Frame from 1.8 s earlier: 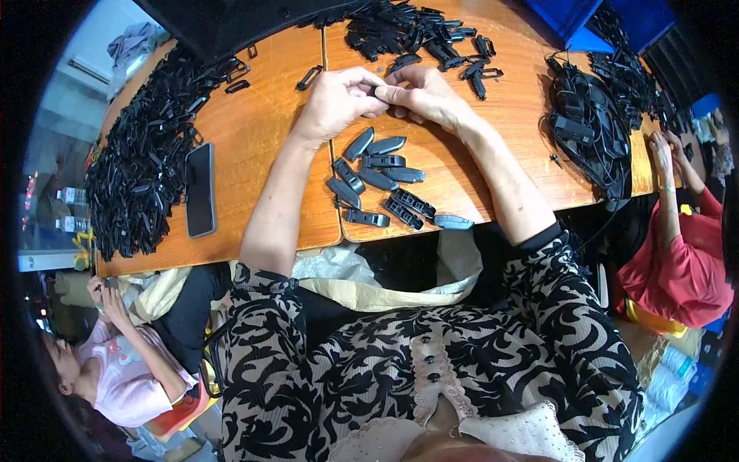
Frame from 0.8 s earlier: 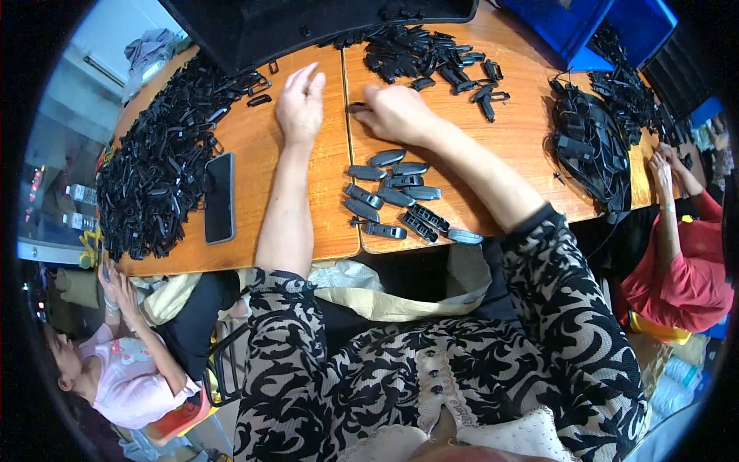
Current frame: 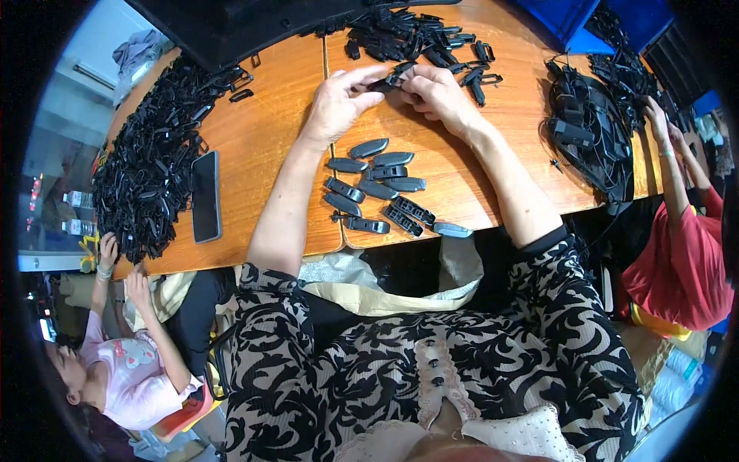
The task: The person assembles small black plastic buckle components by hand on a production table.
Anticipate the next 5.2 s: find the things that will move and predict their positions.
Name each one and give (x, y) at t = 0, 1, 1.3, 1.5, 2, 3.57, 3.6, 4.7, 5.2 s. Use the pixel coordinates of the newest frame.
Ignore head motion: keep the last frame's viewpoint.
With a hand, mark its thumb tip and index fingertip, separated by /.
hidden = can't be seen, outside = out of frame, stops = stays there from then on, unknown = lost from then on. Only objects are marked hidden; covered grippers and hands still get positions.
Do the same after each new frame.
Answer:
black plastic buckle: (379, 84) (376, 99) (384, 121) (392, 132) (381, 138) stops
black plastic buckle: (352, 50) (352, 50) (352, 50) (352, 50) (361, 75) (383, 98) (385, 99) (378, 118) (378, 118)
left hand: (382, 97)/(384, 74) (381, 110)/(387, 91) (357, 84)/(361, 60) (335, 61)/(347, 36) (355, 75)/(354, 68) (385, 112)/(391, 89) (386, 114)/(393, 91) (340, 35)/(331, 24) (333, 66)/(345, 44)
right hand: (407, 84)/(400, 91) (380, 96)/(390, 108) (378, 129)/(400, 127) (373, 131)/(397, 129) (409, 80)/(412, 66) (389, 98)/(388, 107) (391, 101)/(389, 112) (390, 104)/(398, 96) (414, 99)/(388, 87)

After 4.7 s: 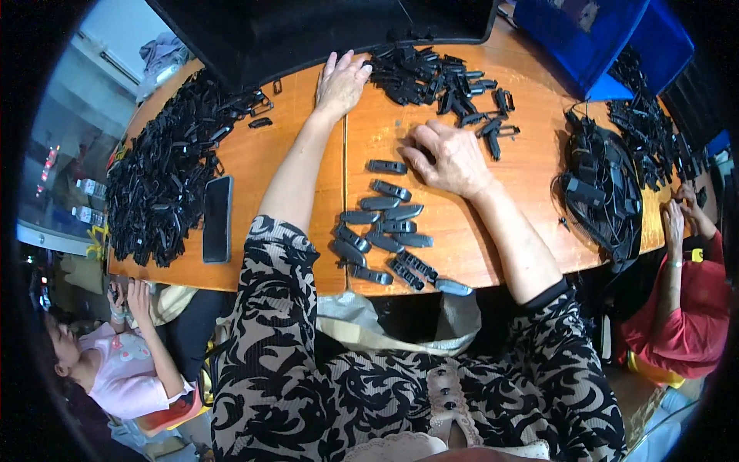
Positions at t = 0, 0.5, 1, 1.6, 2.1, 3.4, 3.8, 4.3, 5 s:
black plastic buckle: hidden hidden (370, 134) (388, 137) (402, 146) (476, 229) stops
black plastic buckle: hidden (376, 104) (376, 104) (376, 104) (376, 104) (372, 109) (397, 133) (402, 135) (405, 141)
left hand: (367, 69)/(360, 57) (358, 104)/(371, 83) (374, 139)/(374, 122) (396, 146)/(393, 130) (405, 155)/(405, 136) (377, 95)/(366, 91) (386, 142)/(392, 123) (401, 147)/(397, 128) (405, 152)/(407, 132)
right hand: (409, 152)/(418, 143) (433, 147)/(409, 133) (431, 157)/(414, 135) (419, 127)/(425, 126) (409, 138)/(412, 138) (443, 116)/(468, 120) (437, 132)/(446, 118) (463, 102)/(464, 85) (415, 132)/(416, 135)

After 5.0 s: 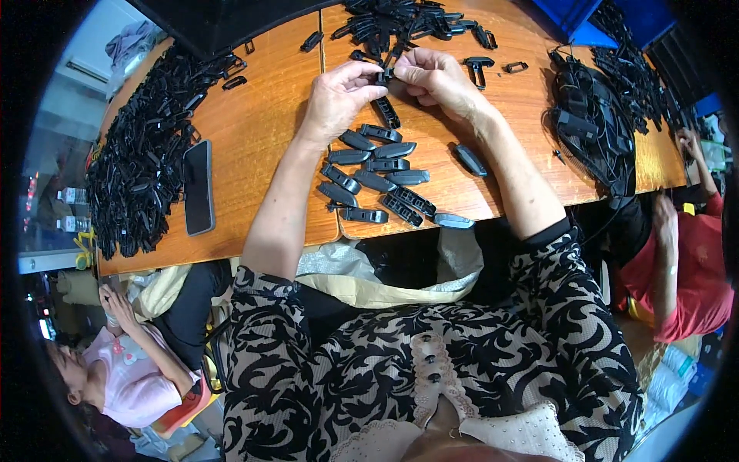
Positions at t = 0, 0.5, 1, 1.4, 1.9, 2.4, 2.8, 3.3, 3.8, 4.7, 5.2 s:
black plastic buckle: (383, 77) (382, 82) (370, 81) (346, 126) stops
black plastic buckle: (312, 42) (312, 42) (312, 42) (312, 42) (323, 51) (381, 81) (383, 84) (388, 87) (389, 87) (378, 111) (378, 111)
left hand: (385, 92)/(385, 72) (385, 95)/(389, 75) (385, 95)/(387, 75) (320, 73)/(314, 61) (326, 56)/(321, 46) (381, 91)/(380, 72) (386, 95)/(389, 75) (390, 99)/(397, 80) (386, 100)/(390, 79) (380, 48)/(370, 33) (366, 61)/(377, 41)
right hand: (393, 69)/(395, 73) (385, 79)/(397, 80) (384, 81)/(406, 88) (427, 69)/(435, 70) (418, 88)/(412, 67) (392, 70)/(396, 82) (388, 84)/(396, 95) (390, 86)/(402, 99) (390, 93)/(394, 102) (405, 72)/(408, 62) (400, 60)/(405, 64)

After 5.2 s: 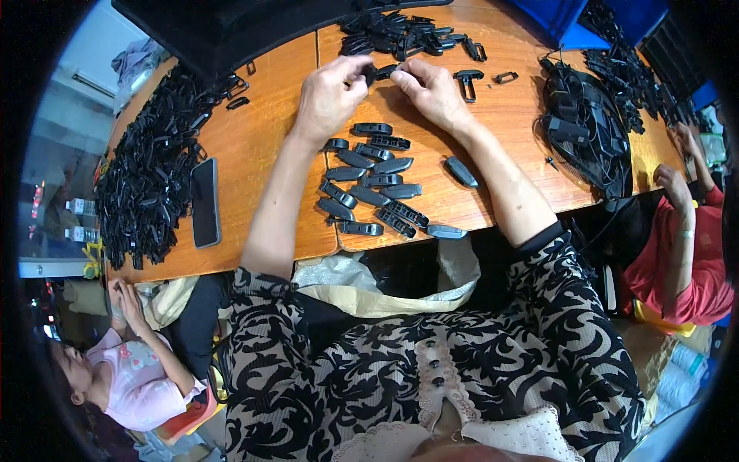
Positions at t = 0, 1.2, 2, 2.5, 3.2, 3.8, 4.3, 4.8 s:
black plastic buckle: (368, 74) (368, 97) (379, 92) (411, 128) stops
black plastic buckle: hidden hidden hidden (394, 71) (382, 98) (382, 104) (383, 88) (389, 101)
left hand: (360, 79)/(370, 59) (363, 100)/(377, 88) (356, 83)/(364, 54) (390, 70)/(395, 56) (372, 98)/(381, 86) (374, 99)/(384, 91) (366, 84)/(373, 70) (353, 125)/(364, 114)
right hand: (393, 77)/(399, 81) (373, 97)/(378, 108) (382, 103)/(368, 82) (414, 72)/(421, 52) (391, 89)/(389, 103) (383, 96)/(397, 112) (383, 86)/(398, 102) (389, 106)/(392, 100)

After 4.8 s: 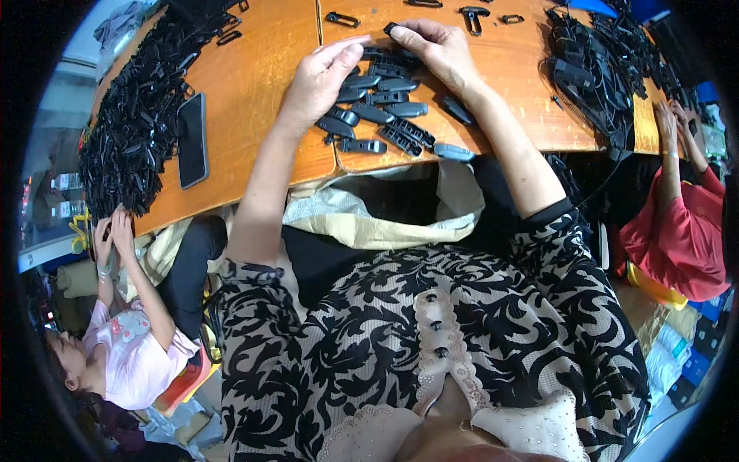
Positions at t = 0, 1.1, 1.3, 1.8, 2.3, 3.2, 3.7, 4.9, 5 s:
black plastic buckle: (350, 95) (363, 100) (363, 100) (352, 118) (350, 120) hidden hidden hidden hidden
black plastic buckle: (405, 110) (405, 110) (405, 110) (414, 138) (409, 132) hidden hidden hidden hidden
black plastic buckle: (373, 113) (373, 113) (373, 113) (380, 141) (379, 146) hidden hidden hidden hidden
black plastic buckle: (342, 114) (342, 114) (342, 114) (357, 144) (356, 148) hidden hidden hidden hidden
black plastic buckle: (335, 127) (335, 127) (335, 127) (352, 162) (350, 165) hidden hidden hidden hidden
black plastic buckle: (413, 132) (413, 132) (413, 132) (423, 153) (416, 146) hidden hidden hidden hidden
black plastic buckle: (361, 81) (374, 85) (374, 85) (364, 104) (362, 109) hidden hidden hidden hidden
black plastic buckle: (457, 110) (457, 110) (457, 110) (446, 130) (450, 131) hidden hidden hidden hidden
black plastic buckle: (393, 30) hidden hidden (357, 72) (356, 74) hidden hidden hidden hidden
left hand: (357, 47)/(367, 41) (349, 177)/(337, 154) (410, 240)/(406, 222) (389, 245)/(394, 231) (323, 58)/(326, 46) (366, 175)/(359, 142) outside (369, 29)/(372, 11) (366, 28)/(368, 11)
right hand: (394, 34)/(395, 31) (388, 42)/(391, 36) (383, 48)/(384, 42) (373, 73)/(372, 63) (377, 70)/(370, 61) (416, 132)/(401, 113) (469, 20)/(468, 14) (397, 27)/(401, 22) (395, 23)/(399, 18)

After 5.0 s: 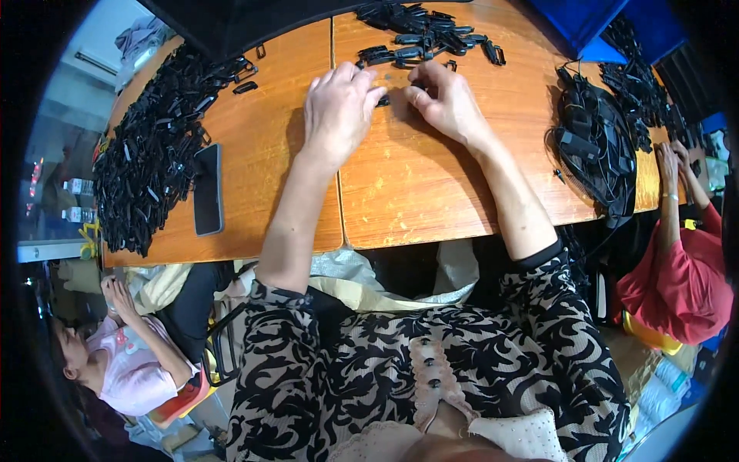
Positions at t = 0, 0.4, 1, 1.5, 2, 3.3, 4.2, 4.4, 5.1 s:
black plastic buckle: (382, 100) (380, 101) (385, 98) (398, 106) (399, 99) (400, 126) stops
black plastic buckle: hidden hidden hidden (363, 70) (363, 70) (387, 67) (400, 96) stops
left hand: (381, 95)/(383, 76) (375, 105)/(391, 94) (389, 106)/(387, 86) (400, 119)/(402, 98) (401, 109)/(405, 84) (385, 73)/(389, 58) (408, 109)/(404, 88) (406, 109)/(405, 91) (403, 116)/(409, 96)
right hand: (410, 90)/(414, 82) (412, 98)/(419, 88) (404, 83)/(405, 93) (400, 103)/(414, 118) (402, 95)/(401, 110) (408, 83)/(417, 81) (407, 91)/(411, 103) (405, 90)/(412, 106) (406, 101)/(416, 114)

